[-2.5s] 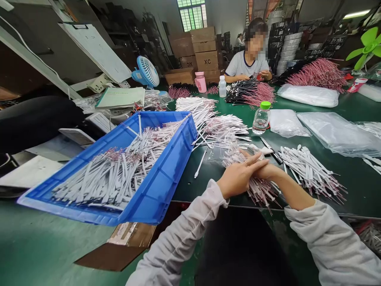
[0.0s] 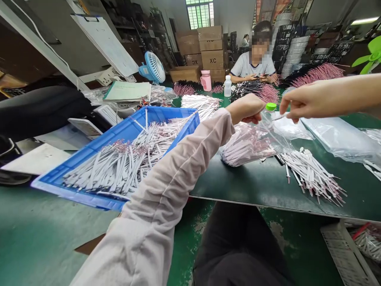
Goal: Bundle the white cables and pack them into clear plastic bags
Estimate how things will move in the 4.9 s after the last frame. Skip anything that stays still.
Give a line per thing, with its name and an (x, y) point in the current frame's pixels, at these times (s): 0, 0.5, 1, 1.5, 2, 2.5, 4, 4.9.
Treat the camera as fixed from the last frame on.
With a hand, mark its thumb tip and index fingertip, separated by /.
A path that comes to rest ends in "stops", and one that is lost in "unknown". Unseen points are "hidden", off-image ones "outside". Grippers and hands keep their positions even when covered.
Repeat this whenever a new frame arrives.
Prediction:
bundle of white cables: (246, 145) (254, 145) (254, 132) (257, 117) (254, 119) (241, 129) (233, 150) (233, 150)
clear plastic zip bag: (255, 139) (262, 139) (265, 124) (258, 102) (267, 107) (249, 124) (245, 162) (237, 154)
bundle of white cables: (311, 173) (311, 173) (311, 173) (311, 173) (311, 173) (308, 171) (277, 254) (249, 177)
left hand: (260, 107)/(266, 103) (263, 106)/(270, 107) (281, 81)/(285, 91) (231, 65)/(239, 65) (276, 58)/(281, 54) (249, 91)/(254, 83) (281, 221)/(296, 203) (230, 176)/(237, 157)
right hand: (282, 120)/(279, 118) (259, 119)/(265, 115) (268, 143)/(266, 149) (295, 102)/(290, 105) (324, 116)/(330, 105) (287, 166)/(314, 155) (269, 271)/(260, 277) (256, 184)/(243, 161)

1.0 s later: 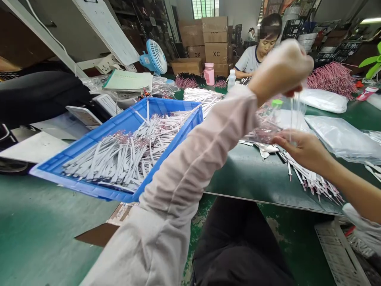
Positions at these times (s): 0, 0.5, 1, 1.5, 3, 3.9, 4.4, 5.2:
bundle of white cables: (262, 129) (266, 113) (263, 116) (247, 126) (238, 146) stops
clear plastic zip bag: (274, 121) (269, 97) (277, 103) (255, 121) (251, 158) (240, 151) (241, 151) (265, 162)
bundle of white cables: (310, 176) (310, 176) (310, 176) (313, 170) (284, 249) (254, 173) (264, 168) (267, 170)
left hand: (296, 76)/(298, 87) (243, 57)/(251, 58) (292, 51)/(297, 47) (259, 86)/(264, 78) (288, 217)/(303, 201) (233, 172)/(241, 154) (248, 168)/(256, 145) (289, 192)/(292, 165)
right hand: (275, 141)/(272, 146) (308, 99)/(302, 102) (333, 116)/(340, 105) (290, 165)/(317, 155) (273, 265)/(263, 271) (259, 181)/(247, 158) (276, 179)/(258, 158) unknown

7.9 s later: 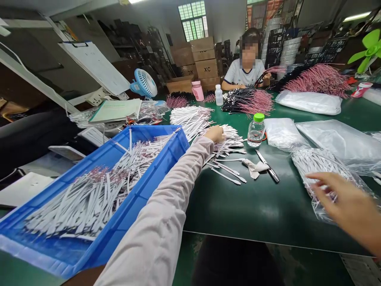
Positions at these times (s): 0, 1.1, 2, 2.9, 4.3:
small bunch of white cables: hidden (233, 163) (234, 161) (214, 144) (212, 146)
left hand: (224, 140)/(223, 136) (231, 160)/(228, 168) (228, 162)/(229, 166) (216, 147)/(217, 146) (212, 153)/(215, 148)
right hand: (314, 188)/(309, 179) (236, 167)/(237, 165) (245, 154)/(246, 158) (242, 159)/(242, 163) (245, 158)/(245, 161)

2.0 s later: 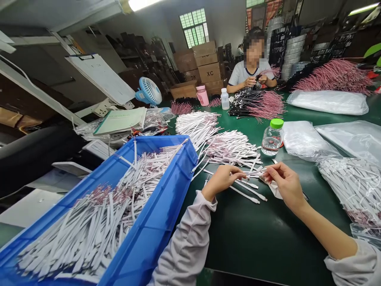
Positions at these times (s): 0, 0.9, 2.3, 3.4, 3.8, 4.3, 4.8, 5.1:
small bunch of white cables: (253, 173) (227, 152) (224, 153) (225, 152) (219, 141) (232, 145) (261, 173) (256, 176)
left hand: (245, 174)/(247, 179) (230, 156)/(231, 155) (225, 162)/(227, 155) (225, 160)/(226, 156) (222, 153)/(220, 148) (232, 157)/(232, 159) (256, 179)/(254, 181) (259, 178)/(256, 186)
right hand: (267, 166)/(268, 170) (262, 170)/(261, 173) (266, 169)/(264, 171) (266, 167)/(264, 171) (266, 167)/(262, 170) (264, 169)/(261, 169) (265, 168)/(261, 170) (260, 174)/(259, 178)

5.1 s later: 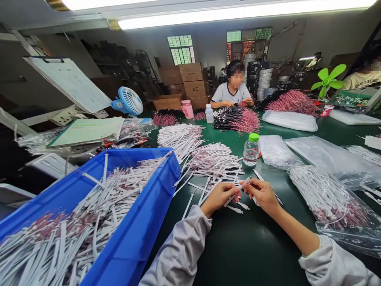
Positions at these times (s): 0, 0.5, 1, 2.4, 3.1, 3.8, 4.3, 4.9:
small bunch of white cables: (239, 188) (229, 183) (235, 189) (248, 189) (261, 183) (283, 172) (276, 176) (268, 181)
left hand: (242, 189)/(240, 198) (231, 179)/(235, 178) (241, 188)/(242, 188) (252, 193)/(247, 199) (253, 210)/(253, 215) (236, 191)/(233, 189) (250, 190)/(247, 191) (234, 167)/(231, 164)
right hand: (243, 185)/(242, 189) (261, 170)/(257, 177) (262, 171)/(259, 169) (249, 180)/(242, 177) (264, 168)/(261, 173) (274, 172)/(267, 182) unknown

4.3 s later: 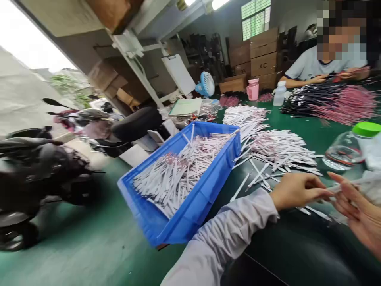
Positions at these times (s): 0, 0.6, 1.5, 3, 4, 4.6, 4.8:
small bunch of white cables: outside outside outside (343, 207) (356, 208) (375, 212) (376, 212)
left hand: (337, 195)/(326, 194) (311, 160)/(304, 156) (269, 149)/(262, 152) (332, 202)/(329, 208) (340, 213)/(346, 233) (299, 150)/(293, 147) (290, 144)/(288, 145)

